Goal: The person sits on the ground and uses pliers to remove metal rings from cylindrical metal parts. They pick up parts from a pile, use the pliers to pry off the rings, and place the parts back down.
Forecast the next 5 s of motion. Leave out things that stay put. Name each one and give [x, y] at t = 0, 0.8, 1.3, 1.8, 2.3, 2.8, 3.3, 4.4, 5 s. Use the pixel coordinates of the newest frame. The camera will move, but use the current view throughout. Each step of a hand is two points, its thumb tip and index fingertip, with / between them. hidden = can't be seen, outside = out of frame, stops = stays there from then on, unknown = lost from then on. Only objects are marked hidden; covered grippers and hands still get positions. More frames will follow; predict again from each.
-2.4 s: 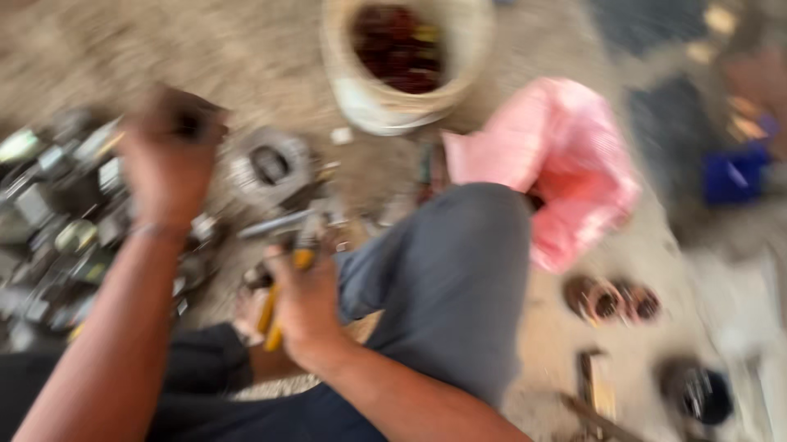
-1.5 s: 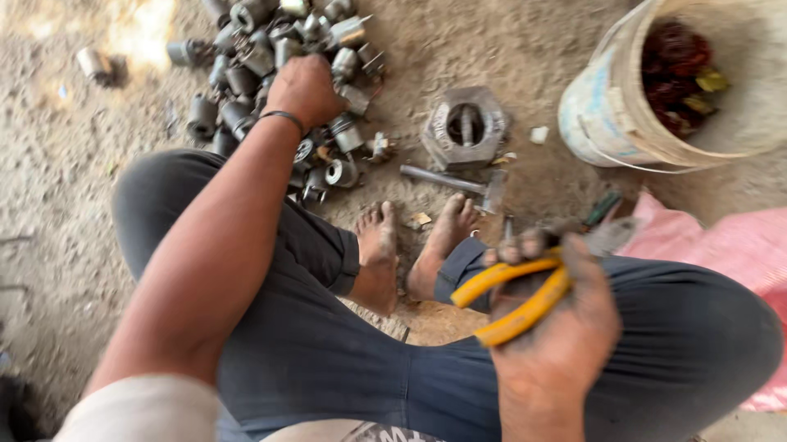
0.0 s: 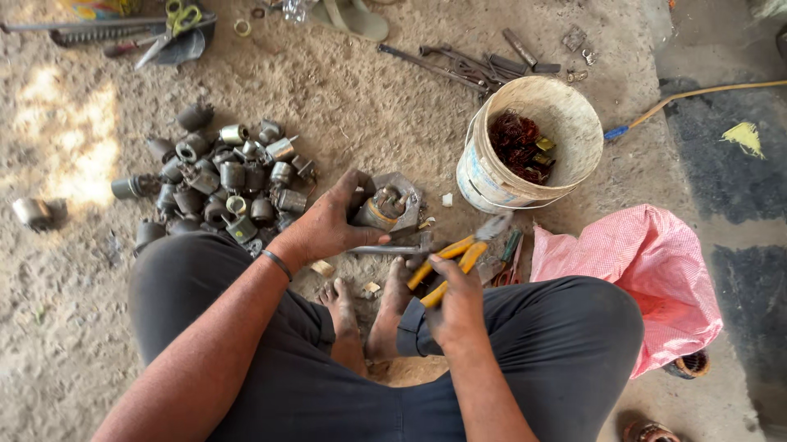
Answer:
yellow-handled pliers: [462, 255] [390, 248] [358, 253] [366, 252] [375, 239] [347, 252] [358, 248] [370, 239] [361, 240]
tarnished metal cylinder with brass band: [382, 211] [328, 163] [320, 166] [328, 168] [341, 171] [331, 159] [345, 166] [341, 150] [346, 159]
left hand: [389, 239]/[382, 190] [304, 128]/[339, 142] [291, 122]/[346, 127] [312, 129]/[349, 134] [337, 133]/[341, 146] [313, 127]/[341, 133] [340, 134]/[350, 135] [360, 144]/[357, 133] [353, 144]/[358, 147]
right hand: [436, 258]/[433, 250] [381, 293]/[381, 274] [380, 313]/[350, 265] [379, 306]/[362, 290] [371, 282]/[376, 248] [374, 299]/[342, 260] [376, 298]/[352, 271] [363, 286]/[359, 275] [359, 283]/[352, 262]

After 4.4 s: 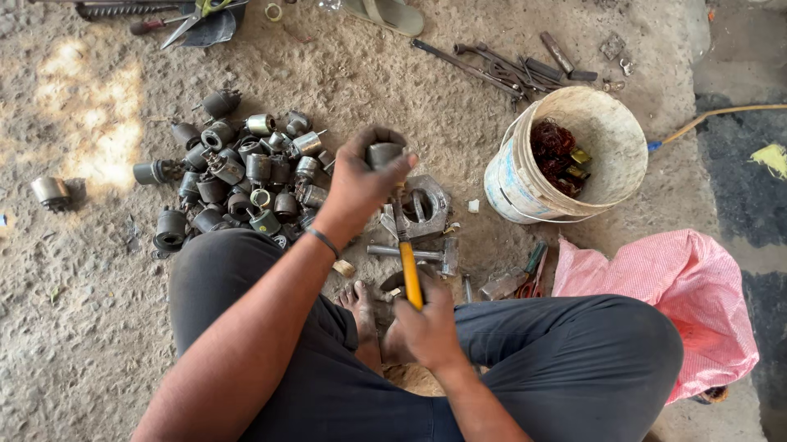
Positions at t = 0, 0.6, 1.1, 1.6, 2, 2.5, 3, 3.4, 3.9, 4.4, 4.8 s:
yellow-handled pliers: [407, 254] [398, 255] [404, 266] [421, 275] [431, 265] [428, 267] [409, 260] [413, 265] [416, 267] stops
tarnished metal cylinder with brass band: [386, 160] [390, 169] [388, 162] [414, 211] [432, 210] [426, 207] [418, 182] [422, 191] [421, 193] [419, 198] [414, 193]
left hand: [408, 156]/[402, 143] [401, 155]/[401, 157] [390, 140]/[387, 138] [425, 200]/[409, 189] [447, 202]/[430, 195] [439, 198]/[423, 193] [436, 171]/[423, 171] [434, 175]/[422, 174] [434, 177]/[423, 179] stops
right hand: [398, 304]/[392, 291] [395, 301]/[387, 277] [409, 267]/[415, 255] [447, 207]/[439, 208] [467, 217]/[458, 210] [460, 216]/[449, 210] [460, 199]/[453, 192] [451, 204]/[448, 194] [449, 209]/[444, 199] [448, 215]/[440, 207] [447, 214]/[441, 205]

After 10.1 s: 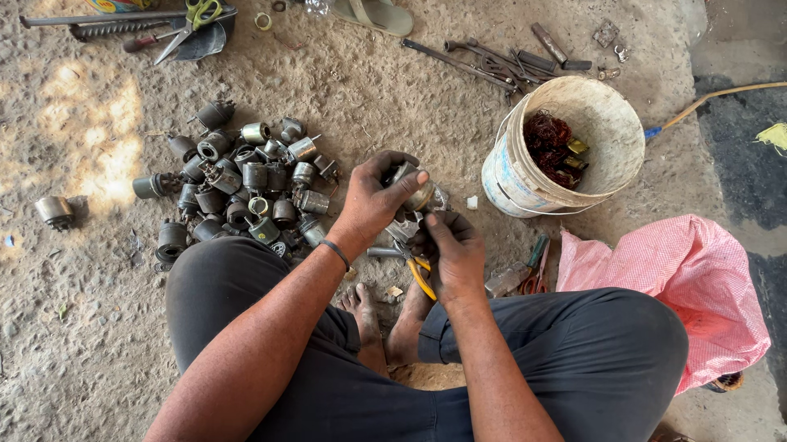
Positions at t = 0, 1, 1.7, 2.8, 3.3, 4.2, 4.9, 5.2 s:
left hand: [424, 177]/[415, 167] [432, 188]/[401, 191] [427, 181]/[404, 180] stops
right hand: [431, 218]/[430, 216] [433, 217]/[417, 222] [426, 220]/[413, 219] [424, 217]/[420, 227] [427, 218]/[422, 228] stops

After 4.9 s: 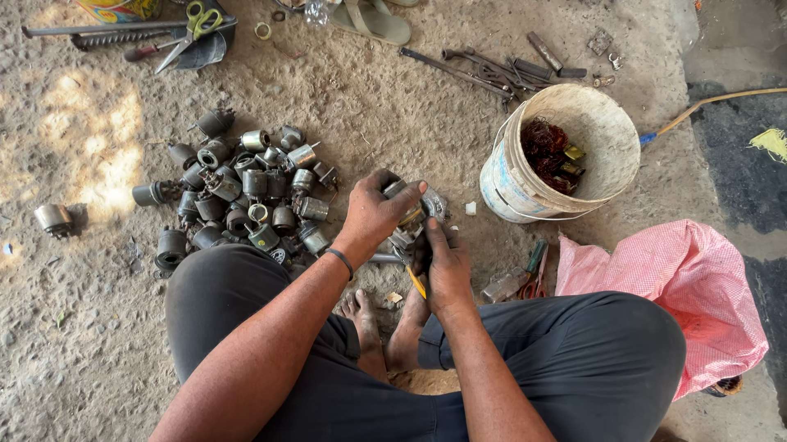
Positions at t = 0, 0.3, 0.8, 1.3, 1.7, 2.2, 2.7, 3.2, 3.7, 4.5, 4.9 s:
right hand: [434, 219]/[422, 238] [430, 222]/[425, 234] [435, 220]/[421, 240] [432, 223]/[424, 240] [428, 225]/[429, 229] [436, 223]/[429, 230] [433, 223]/[424, 233] [424, 225]/[424, 229] stops

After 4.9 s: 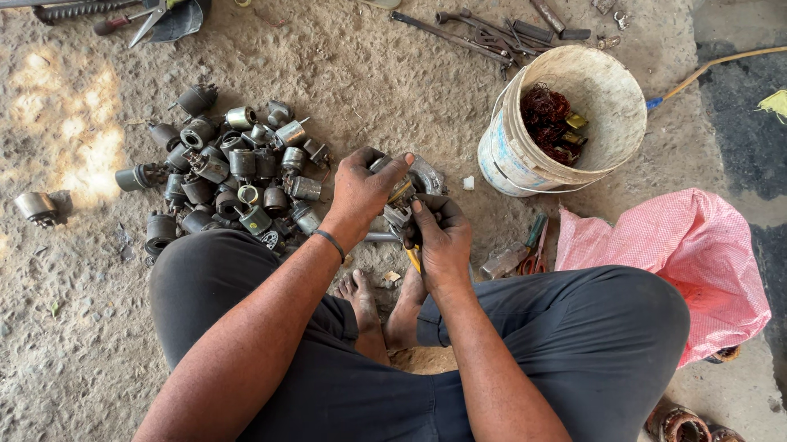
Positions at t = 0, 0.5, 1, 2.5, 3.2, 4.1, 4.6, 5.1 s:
yellow-handled pliers: [411, 253] [410, 257] [413, 261] hidden hidden hidden hidden [466, 177]
tarnished metal cylinder with brass band: [393, 180] [374, 195] hidden hidden hidden hidden hidden hidden
shiny silver metal cylinder: hidden hidden hidden [252, 338] [252, 338] [252, 338] [270, 331] [230, 304]
left hand: [408, 160]/[393, 174] [392, 206]/[366, 189] [419, 178]/[411, 191] [180, 373]/[185, 361] [189, 380]/[192, 367] [262, 350]/[245, 337] [277, 330]/[259, 324] [258, 297]/[227, 301]
right hand: [417, 204]/[416, 203] [421, 212]/[420, 210] [454, 196]/[432, 198] [483, 203]/[466, 207] [449, 215]/[444, 221] [440, 234]/[439, 226] [417, 253]/[421, 254] [473, 188]/[466, 170]

